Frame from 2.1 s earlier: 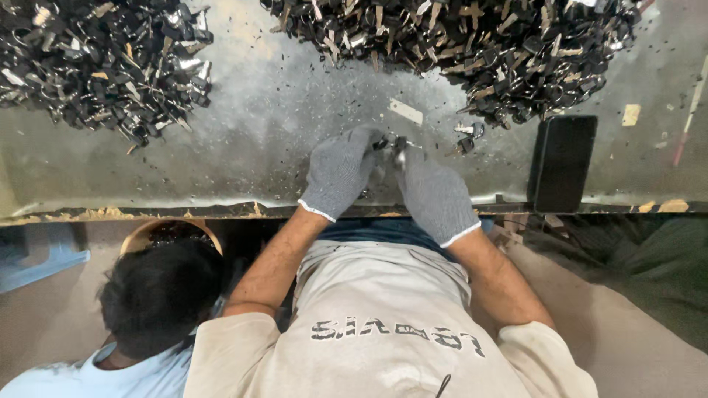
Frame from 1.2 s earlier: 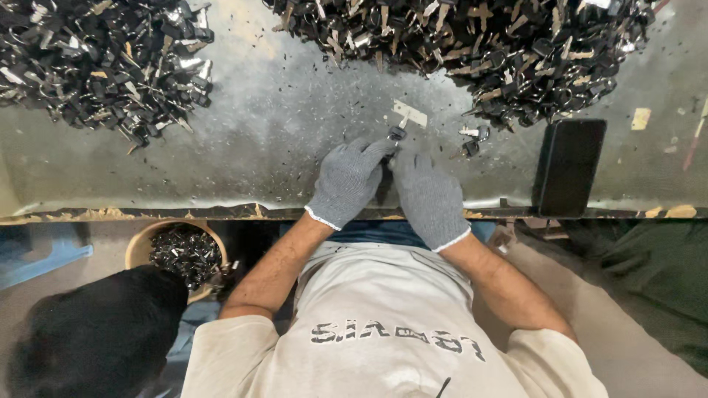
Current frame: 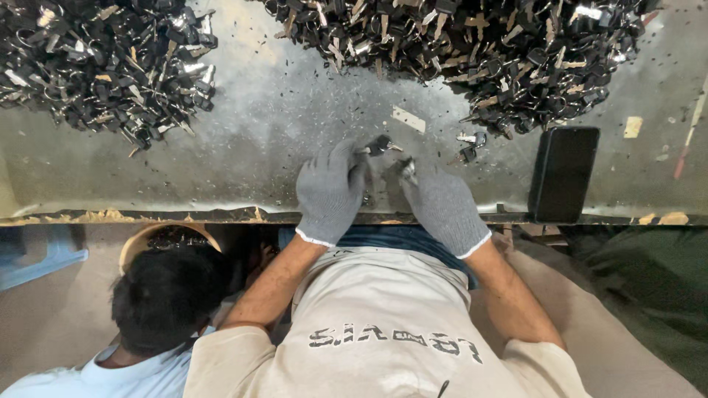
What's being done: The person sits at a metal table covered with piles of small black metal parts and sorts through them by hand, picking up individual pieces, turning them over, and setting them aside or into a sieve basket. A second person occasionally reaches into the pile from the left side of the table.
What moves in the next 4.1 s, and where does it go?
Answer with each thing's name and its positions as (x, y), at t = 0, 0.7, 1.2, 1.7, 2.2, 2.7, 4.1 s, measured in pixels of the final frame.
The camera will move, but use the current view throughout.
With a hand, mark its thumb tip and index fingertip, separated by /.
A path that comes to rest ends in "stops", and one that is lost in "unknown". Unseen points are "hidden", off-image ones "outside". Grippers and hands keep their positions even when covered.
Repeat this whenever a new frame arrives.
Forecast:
pair of black-headed keys on a ring: (378, 146) (385, 150) (388, 155) (373, 137) (175, 152) stops
pair of black-headed keys on a ring: (471, 146) (471, 146) (471, 146) (471, 146) (468, 148) (398, 150) (398, 153)
small metal cutting tool: (407, 169) (405, 170) (401, 166) (399, 162) (427, 196) (403, 168) (405, 160)
left hand: (366, 169)/(356, 151) (384, 172)/(383, 158) (381, 174)/(386, 158) (362, 158)/(361, 147) (447, 154)/(457, 143) (386, 169)/(388, 158) (387, 173)/(392, 151)
right hand: (403, 182)/(417, 167) (402, 186)/(414, 172) (408, 176)/(418, 162) (401, 177)/(413, 169) (426, 212)/(440, 199) (402, 181)/(413, 162) (398, 179)/(404, 161)

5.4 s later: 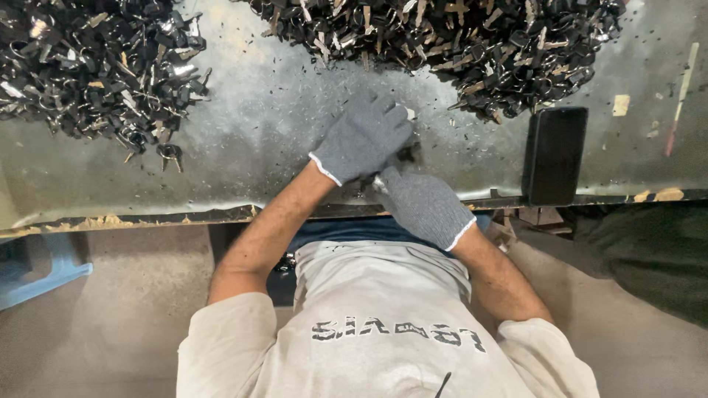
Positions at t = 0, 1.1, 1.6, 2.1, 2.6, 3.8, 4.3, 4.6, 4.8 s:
pair of black-headed keys on a ring: (407, 146) (389, 140) (389, 133) (388, 129) (388, 127) (389, 144) (251, 116) (194, 116) (194, 116)
small metal cutting tool: (379, 182) (394, 153) (396, 151) (401, 139) (388, 152) (388, 161) (399, 154) (397, 159) (420, 171)
left hand: (395, 145)/(406, 125) (382, 154)/(381, 145) (382, 158)/(381, 147) (375, 155)/(379, 130) (375, 156)/(384, 134) (377, 168)/(373, 166) (334, 124)/(319, 117) (340, 55)/(334, 25) (389, 174)/(397, 150)
right hand: (386, 190)/(396, 169) (408, 160)/(414, 149) (403, 161)/(413, 150) (399, 155)/(411, 141) (390, 166)/(396, 143) (389, 175)/(396, 159) (395, 163)/(405, 158) (395, 169)/(407, 146) (405, 184)/(416, 147)

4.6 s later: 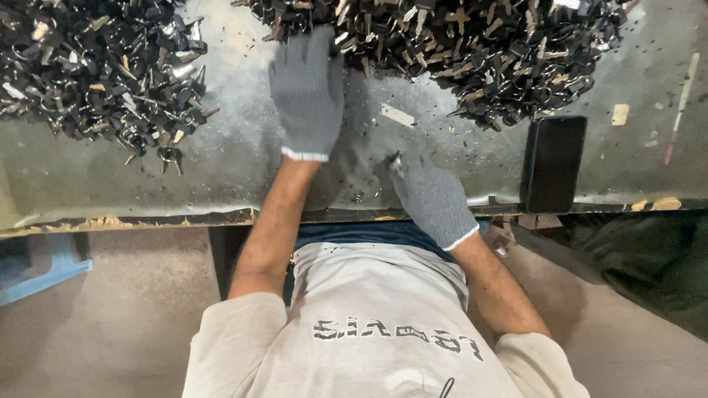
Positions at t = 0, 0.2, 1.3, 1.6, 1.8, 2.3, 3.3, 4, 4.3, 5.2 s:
pair of black-headed keys on a ring: hidden (393, 154) (378, 151) (385, 153) (384, 146) (391, 147) (399, 144) (384, 138) (383, 141) (385, 160)
small metal cutting tool: (396, 165) (419, 178) (395, 153) (396, 159) (400, 161) (395, 168) hidden (389, 160) (395, 153) (391, 173)
left hand: (341, 62)/(335, 33) (388, 181)/(396, 157) (371, 164)/(372, 139) (374, 166)/(376, 143) (372, 164)/(366, 126) (370, 166)/(371, 140) (374, 172)/(378, 156) (371, 165)/(371, 133) (368, 166)/(369, 136) (370, 172)/(363, 170)
right hand: (394, 175)/(407, 152) (404, 190)/(416, 154) (395, 171)/(402, 154) (397, 174)/(406, 157) (399, 176)/(410, 161) (395, 183)/(405, 160) (399, 173)/(403, 160) (397, 171)/(405, 149) (390, 172)/(398, 167) (397, 181)/(406, 168)

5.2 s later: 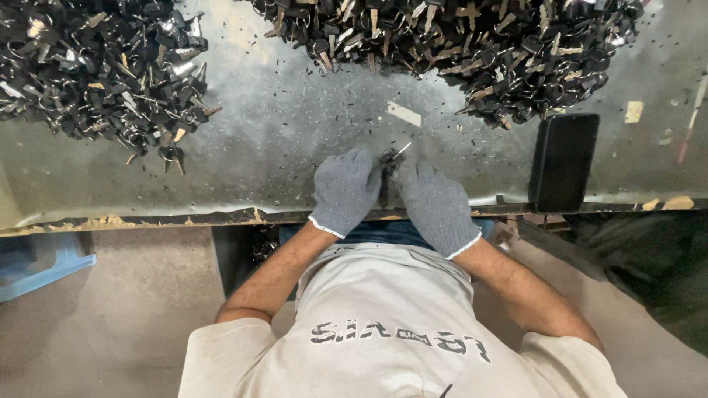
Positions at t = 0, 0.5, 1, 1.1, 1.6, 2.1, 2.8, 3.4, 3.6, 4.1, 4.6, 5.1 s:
pair of black-headed keys on a ring: (391, 158) (391, 154) (388, 143) (387, 143) (384, 140) (206, 111) hidden hidden hidden hidden hidden hidden
pair of black-headed keys on a ring: hidden hidden hidden hidden hidden hidden (373, 138) (388, 139) (389, 142) (396, 143) (401, 138) (400, 136)
small metal cutting tool: (397, 171) (395, 172) (400, 172) (388, 180) (395, 154) (401, 160) (402, 159) (404, 154) (405, 152) (387, 157) stops
left hand: (376, 170)/(369, 169) (376, 175)/(370, 174) (374, 171)/(366, 167) (373, 156)/(373, 140) (378, 161)/(380, 144) (306, 105)/(294, 92) (374, 161)/(375, 134) (374, 164)/(380, 143) (374, 157)/(376, 133) (370, 159)/(380, 136) stops
right hand: (402, 180)/(412, 166) (400, 179)/(410, 153) (396, 184)/(402, 157) (389, 192)/(396, 163) (403, 165)/(415, 152) (396, 170)/(411, 157) (403, 174)/(415, 153) (398, 162)/(404, 154) (400, 162)/(411, 152) (393, 163)/(405, 159) (386, 165)/(393, 152) (395, 170)/(401, 156)

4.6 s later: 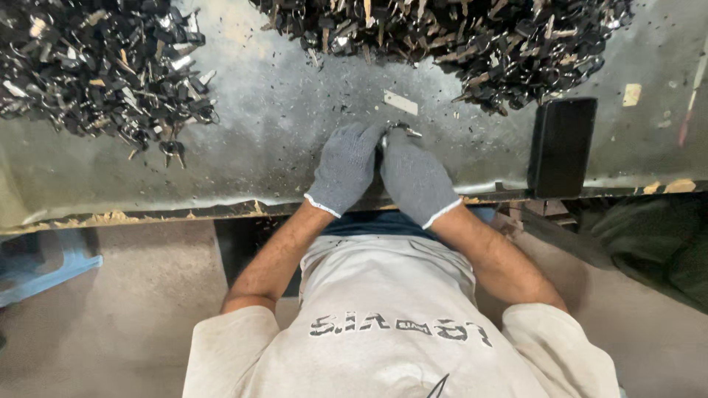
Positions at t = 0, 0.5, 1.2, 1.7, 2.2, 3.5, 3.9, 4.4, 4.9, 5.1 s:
pair of black-headed keys on a ring: (399, 129) (398, 127) (384, 131) (388, 140) (377, 135) (212, 111) stops
pair of black-headed keys on a ring: hidden hidden hidden hidden hidden hidden (379, 113) (380, 128) stops
small metal cutting tool: (385, 143) (387, 147) (389, 151) (391, 151) (367, 169) (384, 148) (383, 172) (388, 144) stops
left hand: (372, 148)/(382, 126) (371, 152)/(380, 129) (371, 156)/(367, 150) (377, 156)/(367, 157) (374, 128)/(387, 105) (303, 82)/(288, 67) (361, 134)/(362, 112) (364, 148)/(371, 128) (367, 151)/(373, 134) (369, 155)/(374, 135)
right hand: (384, 156)/(392, 143) (394, 161)/(400, 147) (399, 167)/(409, 142) (395, 158)/(405, 140) (375, 179)/(386, 164) (384, 160)/(392, 154) (390, 181)/(395, 153) (384, 156)/(394, 132) (390, 154)/(399, 124) (394, 150)/(404, 138)

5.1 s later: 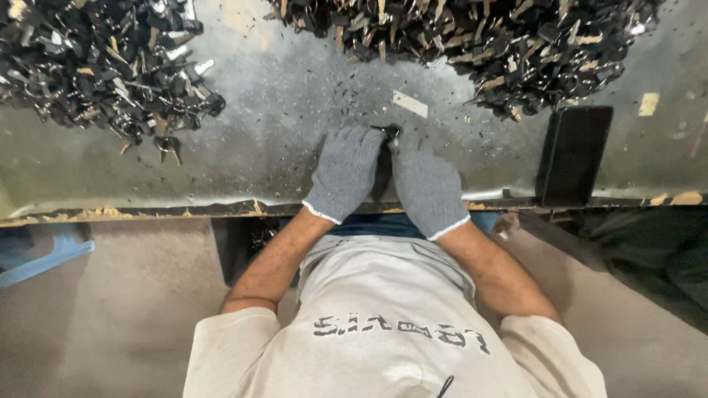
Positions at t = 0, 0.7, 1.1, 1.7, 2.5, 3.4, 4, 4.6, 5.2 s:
pair of black-headed keys on a ring: (389, 132) (394, 136) (417, 128) (416, 115) (388, 134) (399, 128) (401, 131) (395, 120) (394, 134)
small metal cutting tool: (394, 146) (384, 158) (404, 171) (421, 162) (410, 157) (399, 149) (401, 147) (392, 149) (391, 156)
left hand: (374, 155)/(381, 135) (380, 137)/(394, 124) (400, 138)/(412, 116) (422, 134)/(411, 116) (390, 148)/(386, 129) (384, 155)/(385, 135) (381, 154)/(386, 139) (376, 152)/(383, 127) (373, 154)/(380, 131)
right hand: (400, 151)/(411, 138) (386, 176)/(400, 160) (401, 181)/(416, 163) (419, 176)/(434, 148) (411, 170)/(424, 159) (408, 165)/(418, 145) (405, 155)/(416, 137) (393, 160)/(399, 142) (402, 173)/(409, 158)

